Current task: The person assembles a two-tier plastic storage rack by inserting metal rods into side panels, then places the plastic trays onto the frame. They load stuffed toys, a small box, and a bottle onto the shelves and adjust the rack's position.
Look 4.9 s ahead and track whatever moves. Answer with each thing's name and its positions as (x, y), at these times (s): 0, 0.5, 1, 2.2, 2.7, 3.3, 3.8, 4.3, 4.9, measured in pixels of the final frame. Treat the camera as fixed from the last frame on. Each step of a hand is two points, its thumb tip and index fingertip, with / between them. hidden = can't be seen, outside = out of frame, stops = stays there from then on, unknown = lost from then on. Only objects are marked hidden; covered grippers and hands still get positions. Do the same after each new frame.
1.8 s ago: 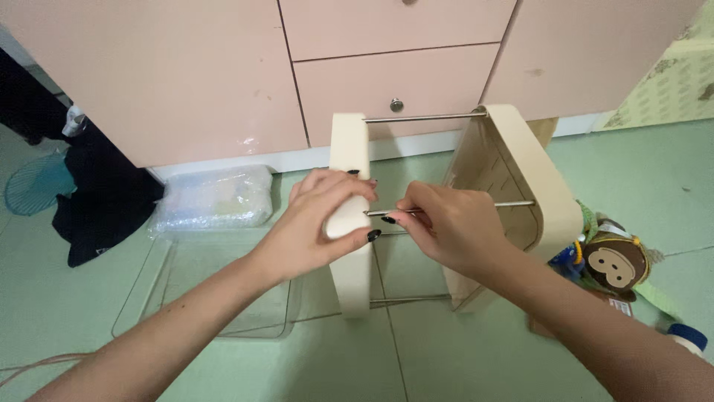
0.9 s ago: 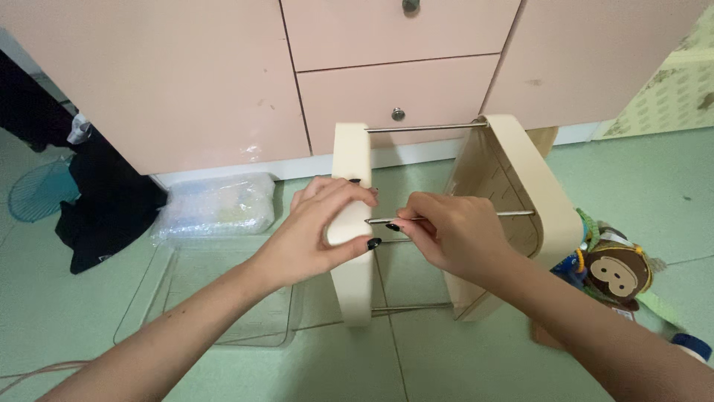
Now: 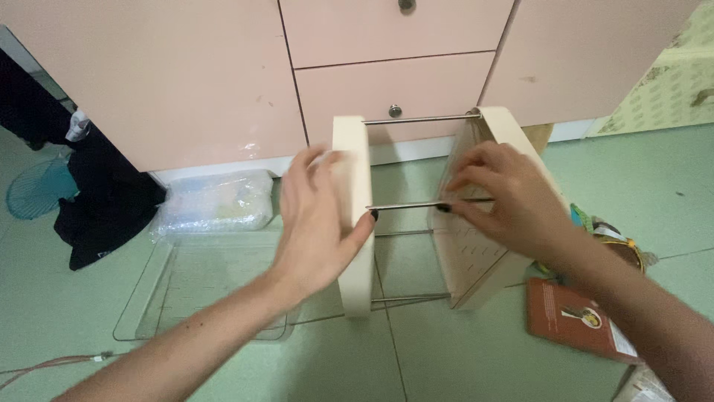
cream two-tier storage rack: (426, 210) (422, 205) (420, 204) (427, 208) (421, 231) (413, 230) (420, 232) (443, 227) (425, 201)
left hand: (366, 218)/(333, 156) (370, 216)/(371, 208) (368, 210)/(371, 204) (368, 205)/(373, 184) (331, 133)/(323, 126) (330, 131)/(337, 137) (302, 207)/(318, 226) (380, 155)/(397, 171) (456, 125)/(450, 131)
right hand: (451, 205)/(454, 192) (476, 207)/(471, 201) (467, 204)/(473, 201) (418, 206)/(420, 212) (420, 136)/(413, 124) (407, 145)/(399, 148) (482, 181)/(508, 146) (516, 178)/(526, 173) (534, 197)/(523, 201)

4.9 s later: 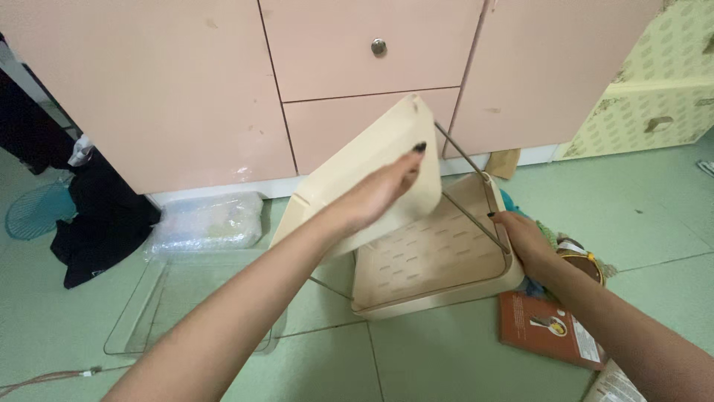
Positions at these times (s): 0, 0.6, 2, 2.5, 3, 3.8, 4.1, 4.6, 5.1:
cream two-tier storage rack: (399, 218) (407, 217) (394, 236) (391, 232) (390, 233) (395, 243) (395, 241) (399, 243) (399, 249)
left hand: (415, 152)/(416, 157) (293, 251)/(274, 251) (287, 234)/(284, 252) (291, 232)/(288, 258) (305, 184)/(284, 194) (301, 171)/(290, 189) (300, 166)/(297, 185) (316, 168)/(294, 175) (469, 320)/(433, 269)
right hand: (497, 215)/(489, 219) (505, 225)/(500, 222) (446, 258)/(445, 254) (459, 245)/(457, 247) (457, 184)/(465, 186) (463, 161)/(476, 175) (459, 159)/(472, 175) (465, 166)/(478, 179) (514, 212)/(502, 229)

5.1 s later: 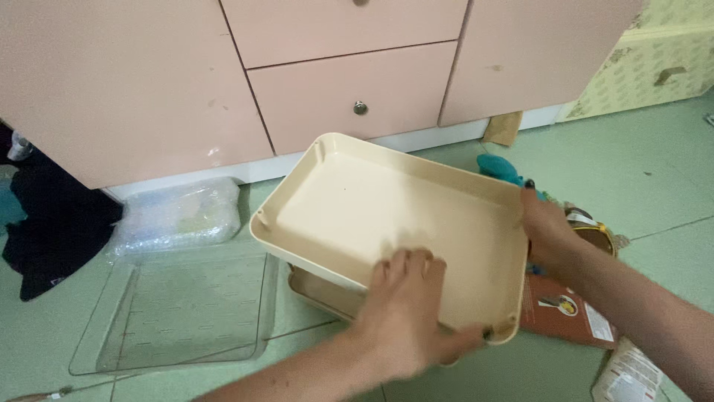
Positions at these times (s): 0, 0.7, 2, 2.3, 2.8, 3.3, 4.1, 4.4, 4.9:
cream two-tier storage rack: (390, 240) (380, 252) (372, 243) (357, 238) (380, 218) (386, 216) (389, 219) (385, 217) (380, 225)
left hand: (478, 333)/(430, 268) (454, 373)/(465, 324) (241, 241)/(295, 198) (282, 247)/(243, 248) (263, 217)/(259, 209) (275, 179)/(281, 180) (286, 180)/(269, 187) (286, 182)/(268, 186) (252, 184)/(258, 199)
right hand: (520, 189)/(506, 208) (459, 206)/(465, 208) (391, 312)/(399, 317) (457, 156)/(471, 135) (490, 169)/(478, 164) (495, 144)/(494, 156) (481, 157)/(492, 178) (486, 171)/(494, 182) (457, 162)/(464, 152)

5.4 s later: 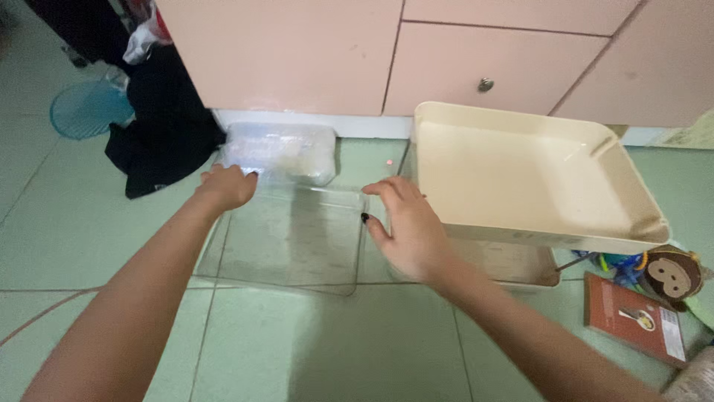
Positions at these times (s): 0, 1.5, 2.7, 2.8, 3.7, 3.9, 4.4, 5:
clear plastic tray: (286, 237) (284, 212) (230, 175) (237, 161) (488, 88) (603, 114) (617, 128) (610, 144)
left hand: (252, 175)/(237, 177) (202, 226)/(198, 207) (132, 137)/(153, 157) (130, 109)/(151, 137) outside/(282, 14) outside/(400, 43) (447, 133)/(449, 95) (442, 147)/(448, 109)
right hand: (370, 223)/(368, 192) (364, 232)/(371, 213) (374, 146)/(376, 167) (394, 122)/(393, 147) (661, 129)/(617, 113) outside/(704, 133) outside outside

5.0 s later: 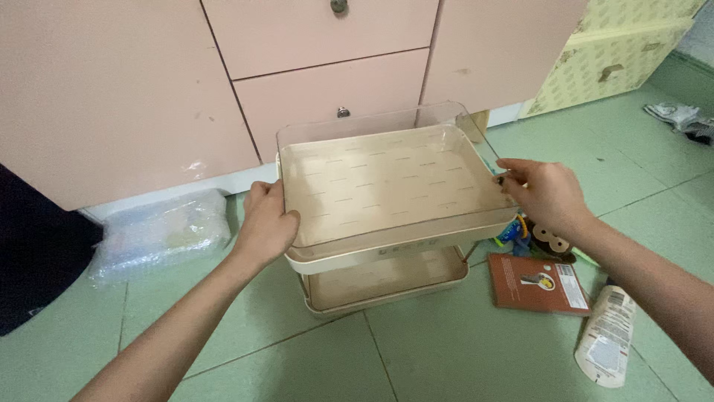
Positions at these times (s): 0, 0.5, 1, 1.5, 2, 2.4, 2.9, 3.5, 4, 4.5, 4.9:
brown and green plush monkey: (550, 240) (550, 240) (550, 240) (550, 240) (550, 240) (550, 240) (550, 240) (550, 240) (547, 226) (541, 224) (540, 217)
left hand: (290, 216)/(289, 183) (288, 231)/(277, 185) (289, 235)/(270, 181) (316, 186)/(291, 136) (310, 180)/(291, 134) (366, 204)/(352, 183) (459, 286)/(472, 234) (508, 291)/(488, 274) (481, 298)/(463, 286) stops
right hand: (508, 182)/(500, 160) (496, 197)/(495, 175) (497, 199)/(497, 147) (438, 183)/(425, 134) (459, 164)/(454, 122) (474, 184)/(475, 168) (548, 201)/(529, 201) (585, 264)/(590, 233) (529, 264)/(570, 229) (529, 235)/(555, 251) (525, 240)/(560, 234)

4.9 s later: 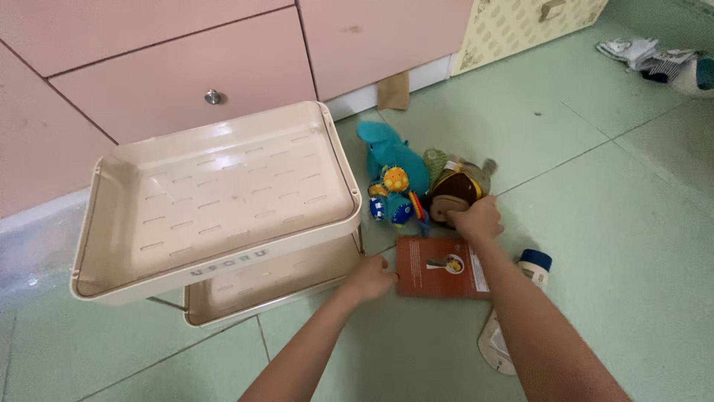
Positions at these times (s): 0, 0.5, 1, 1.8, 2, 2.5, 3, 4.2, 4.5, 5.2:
brown and green plush monkey: (457, 190) (488, 136) (397, 185) (168, 211) (162, 211) (174, 211) (156, 202) stops
teal plush elephant: (393, 174) (393, 174) (393, 174) (393, 174) (393, 174) (393, 174) (393, 174) (436, 183) (444, 180) (428, 197)
left hand: (396, 278)/(382, 265) (428, 204)/(427, 182) (406, 218)/(387, 168) (167, 208)/(143, 225) (125, 202)/(100, 194) (174, 216)/(143, 190) (368, 170)/(358, 136) (371, 183)/(359, 171) (373, 182)/(361, 173) (377, 174)/(370, 159)
right hand: (448, 215)/(485, 203) (498, 172)/(505, 151) (447, 148)/(415, 103) (312, 129)/(306, 110) (326, 127)/(317, 115) (341, 125)/(332, 120) (430, 173)/(446, 160) (449, 206)/(461, 200) (465, 203)/(474, 198) (489, 172)/(477, 169)

